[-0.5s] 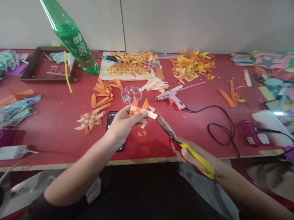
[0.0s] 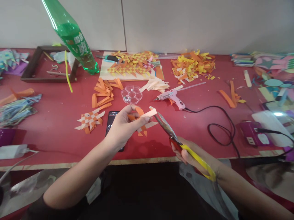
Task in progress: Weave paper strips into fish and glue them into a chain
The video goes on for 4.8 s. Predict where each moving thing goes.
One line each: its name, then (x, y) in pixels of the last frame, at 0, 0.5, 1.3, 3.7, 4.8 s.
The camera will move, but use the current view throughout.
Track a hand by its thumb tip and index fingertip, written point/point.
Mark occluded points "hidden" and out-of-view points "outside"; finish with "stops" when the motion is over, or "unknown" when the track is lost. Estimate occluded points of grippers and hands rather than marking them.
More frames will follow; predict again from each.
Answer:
left hand: (149, 116)/(141, 117) (156, 121)/(149, 124) (156, 124)/(151, 121) (150, 123)/(147, 118) (141, 113)/(140, 109)

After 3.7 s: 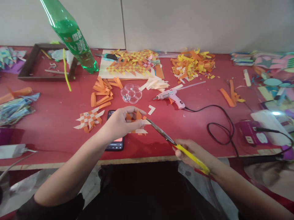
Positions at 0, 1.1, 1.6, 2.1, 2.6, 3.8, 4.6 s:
scissors with yellow and red handles: (176, 145) (180, 146) (186, 126) stops
small orange and cream woven paper fish: (137, 122) (136, 122) (134, 132) (142, 141) (152, 136) (150, 138) (150, 138)
left hand: (150, 122)/(146, 117) (141, 112)/(140, 108) (138, 126)/(136, 118) (144, 140)/(141, 122) (123, 122)/(121, 116) (112, 112)/(113, 108) (113, 116)/(113, 108)
right hand: (172, 150)/(183, 154) (175, 150)/(184, 157) (191, 132)/(193, 129) (154, 136)/(155, 128) (159, 134)/(160, 135) (146, 119)/(143, 117) (154, 115)/(147, 108)

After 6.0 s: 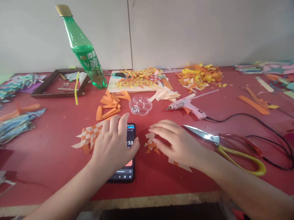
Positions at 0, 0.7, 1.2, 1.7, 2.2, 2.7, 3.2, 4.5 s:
right hand: (156, 139)/(148, 132) (162, 133)/(156, 129) (163, 132)/(154, 129) stops

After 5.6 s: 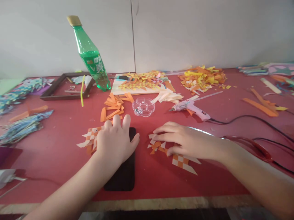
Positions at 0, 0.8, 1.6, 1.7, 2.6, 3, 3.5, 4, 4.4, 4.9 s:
bunch of orange and cream paper offcuts: (157, 145) (152, 144) (149, 155) (149, 155) (150, 152) (151, 153) (152, 154) (152, 156) (151, 156) hidden
left hand: (136, 131)/(126, 119) (134, 122)/(136, 118) (132, 124)/(134, 117) (132, 124)/(134, 117) (131, 125)/(134, 117) (131, 125)/(134, 118) (131, 125)/(134, 118) (131, 125)/(134, 117) (131, 125)/(135, 117) (134, 126)/(137, 117)
right hand: (168, 151)/(152, 140) (152, 152)/(150, 142) (154, 154)/(151, 162) (156, 154)/(152, 161) (153, 148)/(150, 153) (155, 148)/(154, 157) (157, 151)/(153, 157) (153, 158)/(150, 162) (159, 147)/(153, 157) (195, 70)/(190, 77)

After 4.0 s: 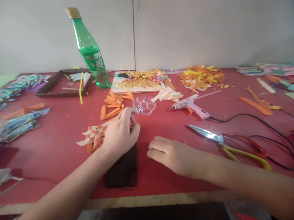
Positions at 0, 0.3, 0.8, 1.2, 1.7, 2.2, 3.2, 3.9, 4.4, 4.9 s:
small orange and cream woven paper fish: (182, 156) (182, 156) (182, 156) (182, 156) (177, 151) (158, 136) (160, 131) stops
left hand: (132, 123)/(136, 115) (133, 123)/(136, 115) (135, 124)/(139, 115) (137, 125)/(141, 118) (148, 129)/(149, 125) (160, 136)/(154, 135) (139, 118)/(139, 116) (138, 114)/(137, 114) (138, 114)/(136, 114) (135, 113)/(130, 108)
right hand: (155, 156)/(152, 160) (161, 145)/(155, 154) (196, 69)/(191, 75) (183, 134)/(177, 131) (172, 145)/(181, 143) (160, 130)/(162, 130) (152, 103)/(149, 107) (161, 96)/(160, 100) (171, 88)/(171, 91) (151, 105)/(152, 109)

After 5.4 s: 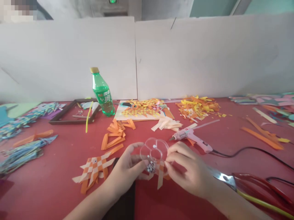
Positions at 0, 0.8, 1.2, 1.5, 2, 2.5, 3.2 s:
right hand: (169, 162)/(168, 167) (165, 164)/(159, 160) (161, 168)/(155, 161) (158, 173)/(151, 162) (159, 170)/(153, 167) (159, 167)/(154, 169) (158, 169)/(155, 171)

